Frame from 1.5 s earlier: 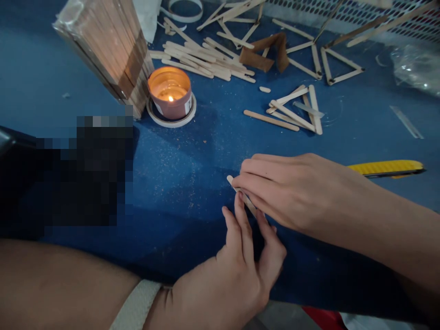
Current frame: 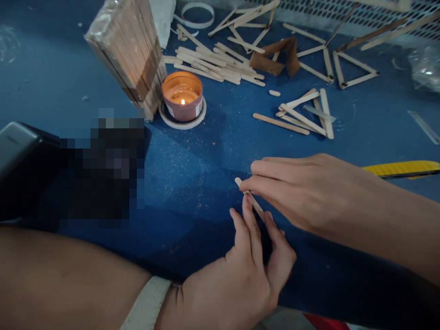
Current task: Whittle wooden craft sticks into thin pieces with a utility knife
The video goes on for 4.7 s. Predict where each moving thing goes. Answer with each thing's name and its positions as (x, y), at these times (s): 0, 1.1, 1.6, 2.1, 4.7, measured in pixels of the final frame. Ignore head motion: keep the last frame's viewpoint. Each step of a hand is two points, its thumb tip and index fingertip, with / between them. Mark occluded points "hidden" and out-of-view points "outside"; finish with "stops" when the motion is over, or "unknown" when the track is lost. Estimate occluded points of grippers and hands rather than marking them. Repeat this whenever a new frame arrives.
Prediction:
yellow utility knife: (385, 170) (381, 168) (390, 175) hidden (406, 165)

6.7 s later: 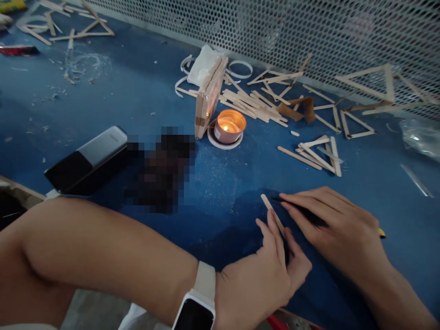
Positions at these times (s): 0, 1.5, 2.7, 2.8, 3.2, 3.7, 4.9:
yellow utility knife: (313, 217) (351, 210) (378, 225) (378, 226) (381, 228) (388, 231) (401, 231)
right hand: (286, 202)/(280, 197) (286, 209)/(271, 206) (293, 210)/(276, 205) (293, 210)/(276, 204) (293, 209)/(276, 205) (293, 212)/(277, 206) (287, 211)/(283, 210)

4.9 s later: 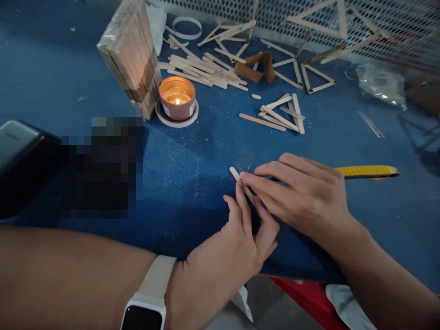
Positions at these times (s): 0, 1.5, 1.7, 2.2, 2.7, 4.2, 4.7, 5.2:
yellow utility knife: (352, 171) (347, 179) (357, 183) (363, 183) (381, 184) (344, 181) stops
wooden craft stick: (246, 190) (247, 190) (246, 190) (247, 189) (247, 190) (227, 204) (273, 168) (268, 170)
left hand: (265, 239)/(264, 216) (263, 238)/(267, 215) (261, 234)/(265, 214) (262, 235)/(265, 216) (264, 237)/(267, 215) (277, 260)/(253, 214) (256, 185)/(261, 176) (265, 255)/(265, 249)
right hand: (251, 180)/(247, 179) (252, 180)/(238, 178) (254, 179)/(238, 179) (253, 180)/(246, 182) (262, 174)/(254, 179) (247, 185)/(245, 187) (275, 155)/(280, 152) (138, 172)/(115, 164)

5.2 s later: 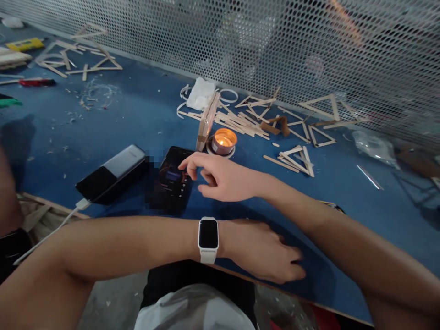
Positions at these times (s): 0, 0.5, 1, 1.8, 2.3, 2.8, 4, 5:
left hand: (288, 271)/(287, 269) (297, 220)/(287, 218) (292, 202)/(289, 207) (289, 202)/(284, 206) (295, 203)/(282, 209) (303, 206)/(288, 212) (291, 202)/(287, 206) (291, 202)/(288, 205)
right hand: (204, 188)/(198, 181) (293, 169)/(282, 177) (292, 194)/(295, 205) (290, 193)/(291, 212) (293, 193)/(293, 211) (297, 194)/(298, 214) (292, 195)/(293, 201) (290, 195)/(290, 202)

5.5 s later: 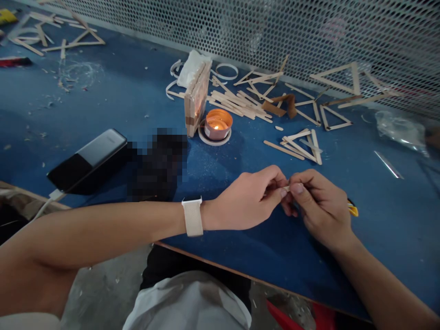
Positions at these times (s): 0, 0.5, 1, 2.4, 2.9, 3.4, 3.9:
left hand: (289, 192)/(284, 194) (290, 191)/(284, 194) (284, 192)/(283, 193) (291, 188)/(285, 204) (287, 187)/(292, 198) (285, 187)/(289, 198) (286, 190)/(286, 201)
right hand: (290, 182)/(289, 192) (293, 183)/(290, 193) (286, 188)/(286, 187) (294, 185)/(294, 191) (306, 179)/(307, 184) (302, 175)/(300, 176) (299, 177)/(297, 176)

